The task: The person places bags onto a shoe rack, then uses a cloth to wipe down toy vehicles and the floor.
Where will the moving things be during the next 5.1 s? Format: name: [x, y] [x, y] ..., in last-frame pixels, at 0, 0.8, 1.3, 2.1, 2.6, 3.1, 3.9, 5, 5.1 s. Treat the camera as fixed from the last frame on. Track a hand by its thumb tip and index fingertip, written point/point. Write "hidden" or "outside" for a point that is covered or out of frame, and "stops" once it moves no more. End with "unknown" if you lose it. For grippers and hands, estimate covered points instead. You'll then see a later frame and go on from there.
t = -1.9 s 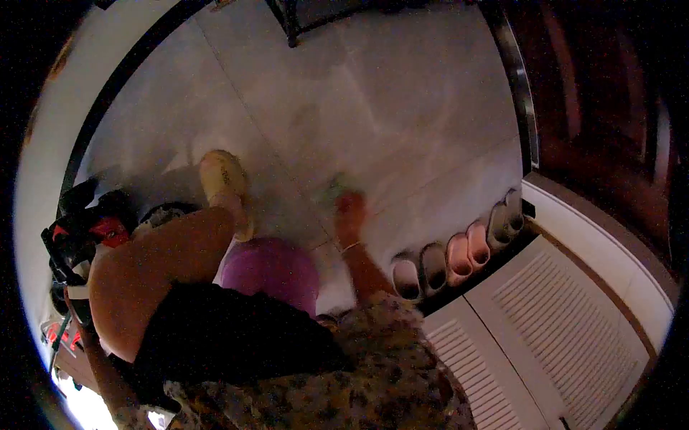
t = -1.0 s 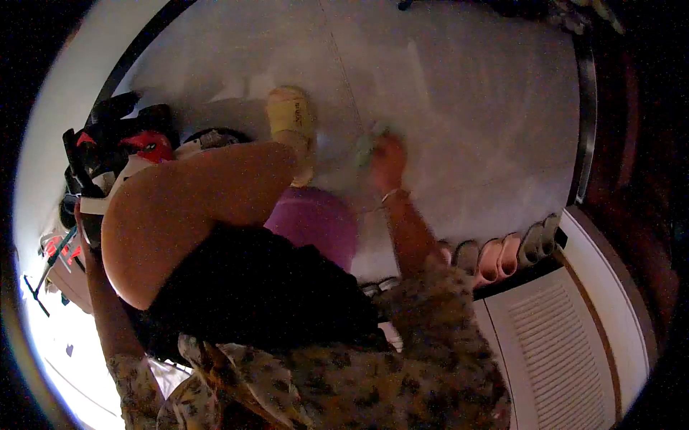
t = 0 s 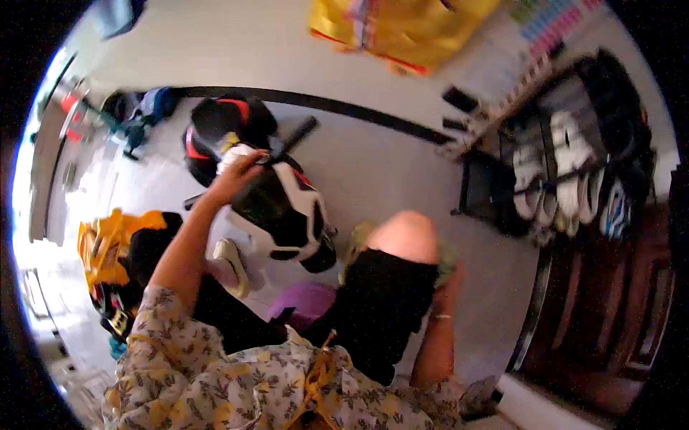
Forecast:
light green cloth: [445, 264] [255, 258] [282, 191] [235, 231] [270, 224] [238, 175] [241, 171] [271, 155] [269, 158]
black, white and red ride-on toy motorcycle: [250, 174] [218, 189] [206, 189] [211, 179] [206, 179] [210, 193] [223, 193] [212, 192] [212, 192]
left hand: [252, 168]/[257, 151] [231, 212]/[225, 190] [233, 232]/[224, 215] [224, 213]/[233, 202] [232, 230]/[238, 214] [243, 251]/[249, 236] [187, 222]/[189, 212] [185, 229]/[187, 226] [188, 232]/[190, 228]
right hand: [449, 257]/[439, 250] [255, 268]/[258, 260] [273, 208]/[281, 190] [226, 243]/[238, 218] [265, 239]/[262, 221] [235, 182]/[230, 171] [241, 182]/[239, 174] [284, 158]/[280, 143] [284, 163]/[282, 147]

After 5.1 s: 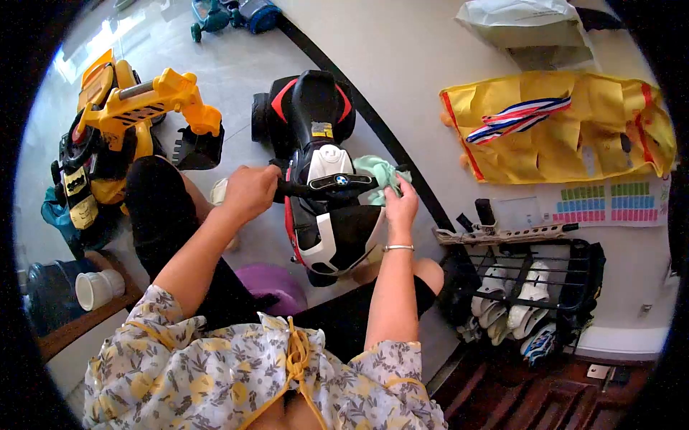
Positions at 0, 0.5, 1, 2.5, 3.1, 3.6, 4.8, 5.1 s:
light green cloth: [378, 175] [346, 216] [391, 207] [347, 236] [334, 222] [319, 173] [349, 180] [351, 181]
black, white and red ride-on toy motorcycle: [328, 167] [333, 167] [337, 153] [332, 157] [329, 166] [337, 170] [343, 163] [346, 162]
left hand: [273, 179]/[273, 176] [310, 222]/[318, 183] [303, 175]/[330, 161] [303, 192]/[329, 175] [328, 201]/[334, 181] [307, 179]/[313, 164] [336, 194]/[339, 173] [336, 193]/[341, 173]
right hand: [388, 189]/[394, 176] [326, 245]/[340, 217] [375, 227]/[390, 218] [330, 253]/[342, 236] [344, 211]/[361, 193] [382, 191]/[388, 171] [364, 197]/[359, 193] [364, 198]/[359, 195]

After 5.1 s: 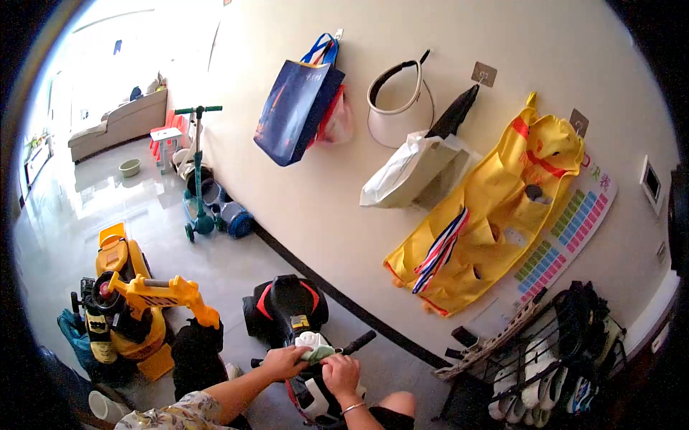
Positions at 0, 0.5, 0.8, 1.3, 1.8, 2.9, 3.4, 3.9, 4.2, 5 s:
light green cloth: [318, 354] [305, 321] [321, 342] [324, 335] [304, 311] [275, 290] [280, 338] [276, 336] [267, 300] [280, 361]
left hand: [308, 364]/[309, 350] [303, 334]/[305, 318] [319, 352]/[319, 346] [314, 341]/[320, 331] [301, 322]/[311, 316] [273, 284]/[270, 286] [283, 333]/[279, 335] [269, 326]/[268, 324] [261, 305]/[266, 298] [270, 373]/[274, 372]

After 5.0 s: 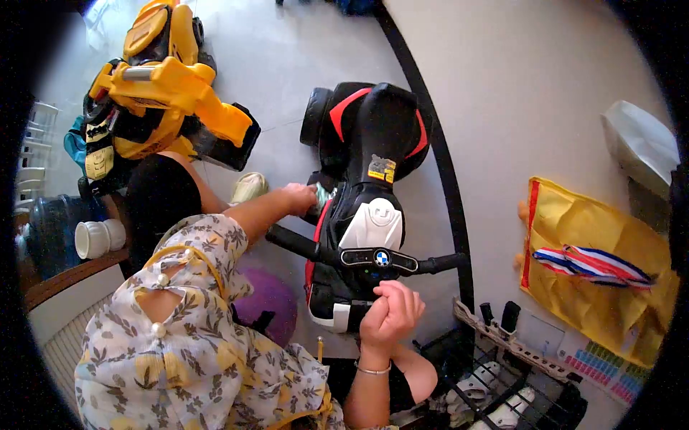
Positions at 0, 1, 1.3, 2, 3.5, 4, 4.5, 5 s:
light green cloth: [323, 197] [391, 282] [357, 222] [435, 132] hidden [364, 269] [403, 331] [384, 324]
black, white and red ride-on toy motorcycle: [372, 224] [346, 282] [363, 232] [375, 219] [371, 248] [369, 237] [371, 258] [378, 244]
left hand: [302, 208]/[308, 207] [361, 284]/[372, 261] [336, 273]/[354, 247] [339, 263]/[360, 244] [336, 274]/[360, 263] [324, 275]/[347, 266] [324, 281]/[345, 266] [332, 268]/[353, 250]
right hand: [388, 296]/[380, 291] [396, 293]/[417, 282] [366, 243]/[367, 231] [441, 138]/[456, 124] [405, 229]/[405, 220] [388, 294]/[381, 288] [386, 346]/[400, 340] [373, 326]/[379, 324]

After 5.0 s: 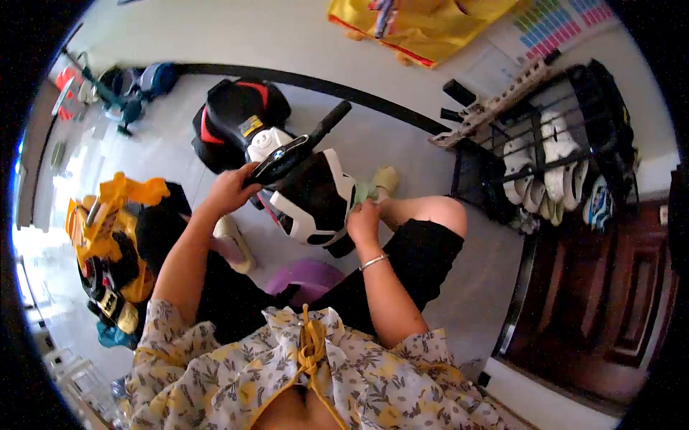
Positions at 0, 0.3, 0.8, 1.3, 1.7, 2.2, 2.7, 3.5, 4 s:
light green cloth: [364, 196] [337, 199] [271, 227] [261, 213] [277, 203] [238, 182] [288, 171] [295, 187] [307, 181]
left hand: [258, 188]/[259, 166] [255, 185]/[255, 162] [259, 186]/[254, 165] [260, 187]/[256, 168] [259, 181]/[253, 166] [231, 196]/[232, 170] [284, 209]/[293, 190] [270, 200]/[270, 194] [282, 217]/[293, 206]
right hand: [357, 206]/[363, 201] [319, 219]/[331, 207] [286, 241]/[273, 230] [269, 207]/[269, 199] [259, 218]/[252, 211] [252, 160]/[244, 147] [328, 127]/[321, 130] [335, 160]/[327, 164] [359, 151]/[364, 145]

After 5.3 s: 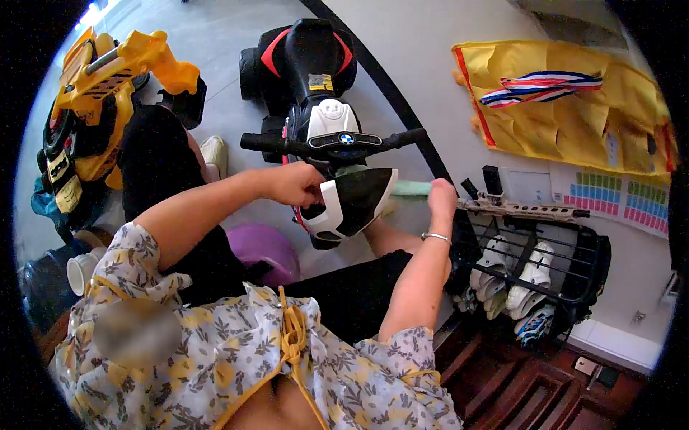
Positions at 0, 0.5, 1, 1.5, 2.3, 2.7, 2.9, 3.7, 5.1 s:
light green cloth: [405, 188] [414, 197] [339, 225] [283, 232] [325, 222] [331, 223] [325, 226] [349, 201] [356, 211]
black, white and red ride-on toy motorcycle: [332, 120] [331, 120] [328, 117] [324, 108] [335, 109] [349, 127] [353, 132] [335, 125] [387, 156]
left hand: [316, 203]/[319, 198] [307, 153]/[307, 138] [308, 152]/[300, 141] [312, 147]/[299, 137] [328, 162]/[320, 153] [355, 174]/[349, 170] [330, 118]/[323, 118] [287, 78]/[278, 87] [295, 122]/[292, 119]
right hand: [431, 184]/[428, 183] [443, 187]/[432, 178] [349, 213]/[352, 215] [298, 212]/[297, 209] [340, 206]/[345, 201] [350, 208]/[355, 205] [351, 201]/[345, 200] [357, 175]/[358, 176] [382, 189]/[379, 193]

